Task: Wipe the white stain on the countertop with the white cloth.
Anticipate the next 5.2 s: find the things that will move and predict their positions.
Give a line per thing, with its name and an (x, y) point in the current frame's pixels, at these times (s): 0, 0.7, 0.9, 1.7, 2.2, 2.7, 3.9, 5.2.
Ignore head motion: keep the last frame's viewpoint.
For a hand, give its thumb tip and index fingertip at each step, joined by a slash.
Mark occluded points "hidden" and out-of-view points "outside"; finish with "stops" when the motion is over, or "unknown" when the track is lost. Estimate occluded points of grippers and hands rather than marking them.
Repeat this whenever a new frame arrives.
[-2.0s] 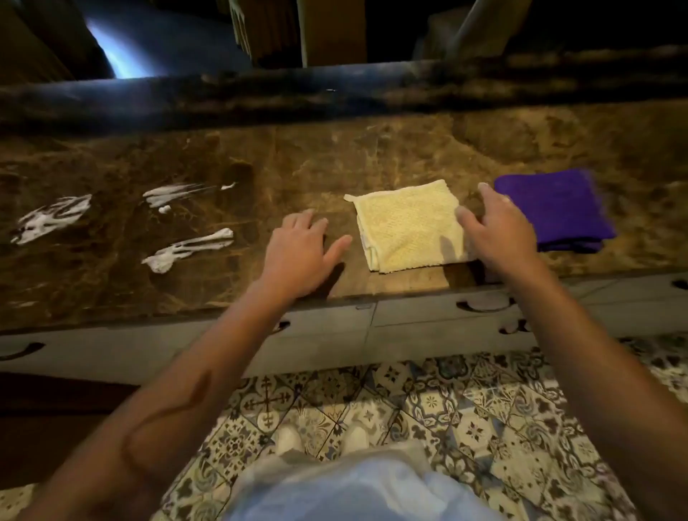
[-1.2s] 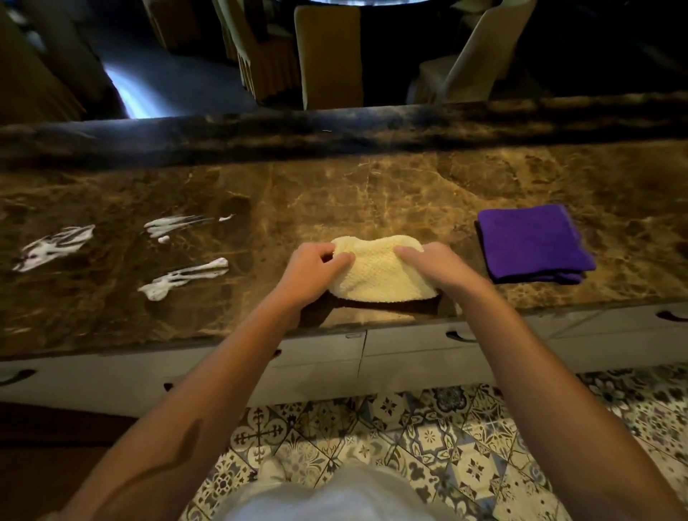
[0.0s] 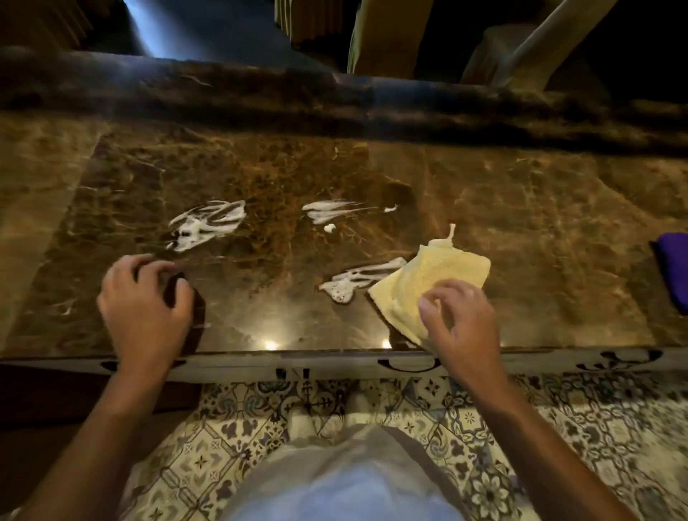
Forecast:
pale yellow-white cloth: (430, 288) (386, 180) (384, 180) (361, 207) (344, 218) (338, 287) (320, 305) (343, 276)
left hand: (179, 282)/(162, 270) (165, 267)/(124, 249) (166, 266)/(124, 249) (151, 272)/(117, 248) (151, 272)/(119, 247) (150, 274)/(118, 248) (95, 276)/(63, 252) (94, 274)/(64, 250)
right hand: (421, 301)/(423, 295) (368, 181)/(369, 159) (367, 184)/(367, 162) (333, 210)/(357, 184) (346, 229)/(327, 213) (294, 288)/(335, 256) (288, 326)/(306, 289) (339, 289)/(334, 260)

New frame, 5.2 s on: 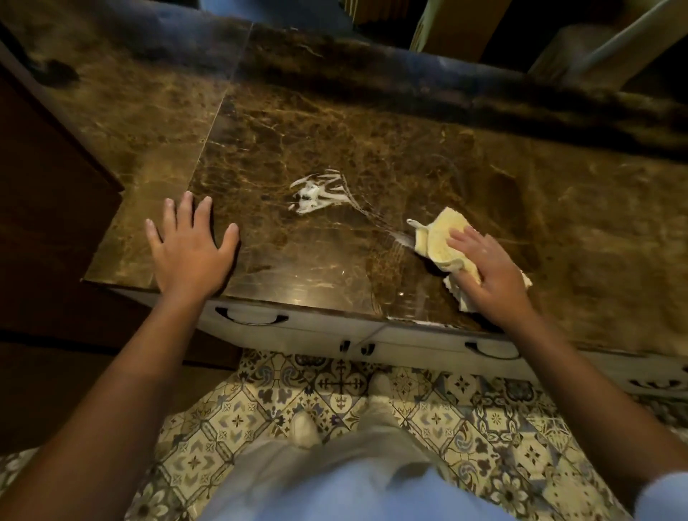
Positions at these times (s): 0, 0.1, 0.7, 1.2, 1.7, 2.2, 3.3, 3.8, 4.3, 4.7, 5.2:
pale yellow-white cloth: (462, 256) (482, 275) (376, 278) (438, 269) (386, 219) (362, 149) (405, 198) (288, 285) (408, 265) (470, 268) (437, 291)
right hand: (453, 268)/(447, 240) (471, 285)/(468, 258) (344, 285)/(365, 260) (424, 277)/(434, 255) (361, 224)/(386, 199) (352, 155)/(353, 136) (405, 212)/(408, 185) (298, 300)/(270, 274) (422, 275)/(405, 251) (521, 253)/(533, 229) (398, 298)/(402, 268)

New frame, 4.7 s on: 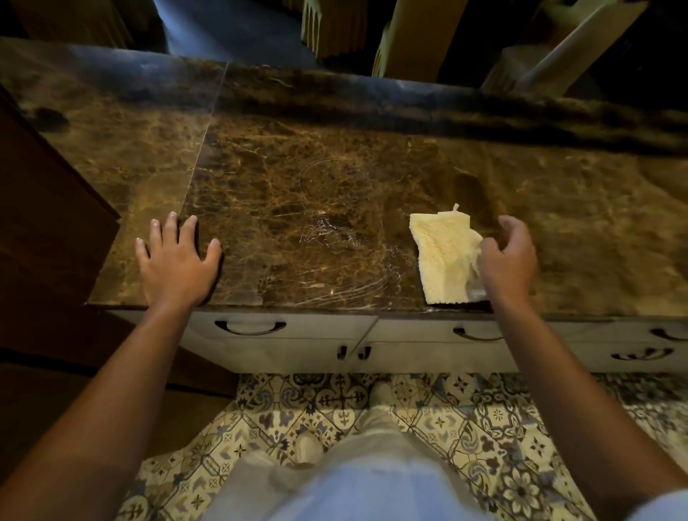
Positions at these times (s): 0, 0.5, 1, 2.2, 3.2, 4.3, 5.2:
pale yellow-white cloth: (447, 256) (414, 274) (318, 215) (331, 150) (372, 136) (386, 133) (450, 282)
left hand: (213, 241)/(188, 219) (212, 240)/(188, 219) (211, 239)/(187, 219) (213, 236)/(188, 218) (212, 237)/(187, 218) (212, 238)/(187, 219) (370, 271)/(369, 264)
right hand: (488, 237)/(496, 215) (386, 290)/(386, 263) (294, 229)/(284, 216) (325, 157)/(314, 137) (370, 140)/(363, 123) (388, 138)/(380, 123) (419, 250)/(415, 222)

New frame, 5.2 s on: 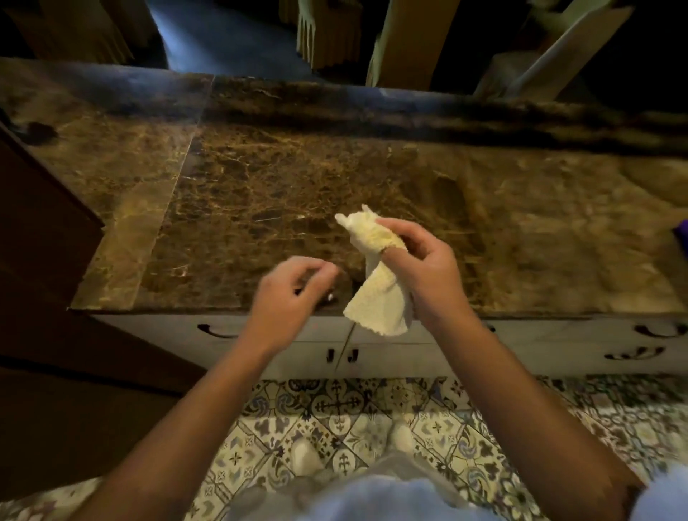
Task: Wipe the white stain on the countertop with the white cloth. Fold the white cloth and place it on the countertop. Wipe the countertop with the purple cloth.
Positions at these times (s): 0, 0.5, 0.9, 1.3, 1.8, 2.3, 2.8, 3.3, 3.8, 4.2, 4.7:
pale yellow-white cloth: (378, 274) (625, 341) outside outside (687, 257) (669, 245) (636, 246) stops
purple cloth: (682, 234) (682, 234) (682, 234) (682, 234) (682, 234) (682, 234) (682, 234) outside outside (627, 287) (542, 283)
left hand: (333, 270)/(336, 264) (609, 317)/(616, 308) outside (680, 259)/outside (646, 231)/(643, 233) (623, 217)/(616, 205) (680, 234)/(657, 217) outside outside (667, 257)/(633, 247) (568, 256)/(530, 235)
right hand: (382, 250)/(378, 222) (619, 323)/(590, 301) outside outside outside (676, 222)/(667, 210) outside outside outside outside/(672, 258) (585, 256)/(568, 251)

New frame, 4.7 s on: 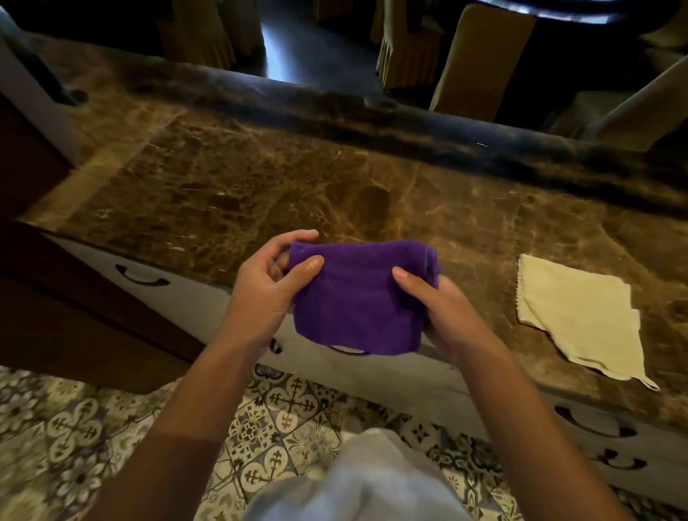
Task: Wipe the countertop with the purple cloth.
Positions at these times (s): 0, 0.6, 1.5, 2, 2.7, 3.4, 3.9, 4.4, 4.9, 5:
purple cloth: (360, 295) (298, 238) (332, 260) (346, 165) (359, 295) (333, 151) (248, 248) (280, 198) (292, 129) (275, 143)
left hand: (318, 253)/(313, 230) (270, 209)/(283, 215) (134, 197)/(129, 188) (137, 200)/(126, 184) (149, 194)/(139, 180) (149, 193)/(140, 179) (128, 198)/(136, 181) (126, 197)/(128, 180) stops
right hand: (390, 273)/(378, 264) (325, 226)/(321, 216) (305, 245)/(337, 233) (324, 160)/(347, 151) (325, 290)/(364, 274) (311, 147)/(332, 135) (221, 247)/(251, 226) (255, 190)/(292, 180) (272, 126)/(293, 119) (255, 141)/(275, 132)

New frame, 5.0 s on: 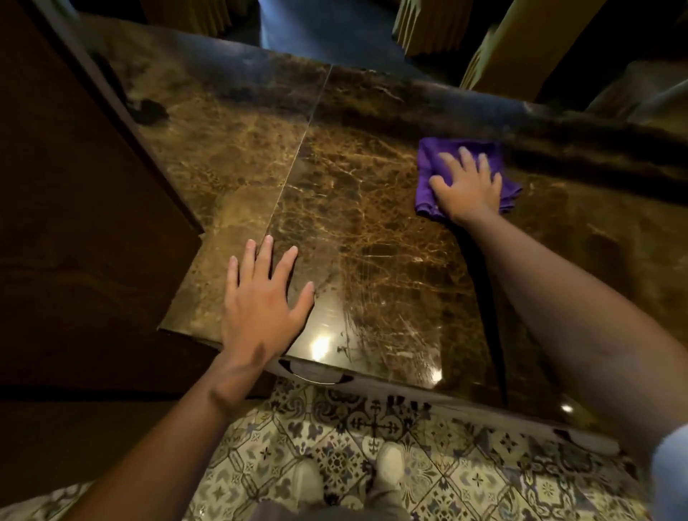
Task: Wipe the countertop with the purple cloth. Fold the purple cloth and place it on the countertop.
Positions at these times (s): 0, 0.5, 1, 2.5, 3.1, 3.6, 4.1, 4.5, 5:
purple cloth: (463, 180) (451, 360) (465, 230) (423, 172) (363, 346) (425, 453) outside outside outside
left hand: (308, 284)/(289, 249) (305, 291)/(289, 252) (306, 291)/(289, 256) (267, 282)/(258, 247) (264, 282)/(256, 250) (336, 370)/(362, 346) outside/(418, 479) outside outside
right hand: (433, 178)/(443, 159) (407, 357)/(427, 319) (427, 222)/(454, 200) (390, 169)/(405, 149) (334, 366)/(331, 322) (420, 422)/(404, 399) outside outside unknown

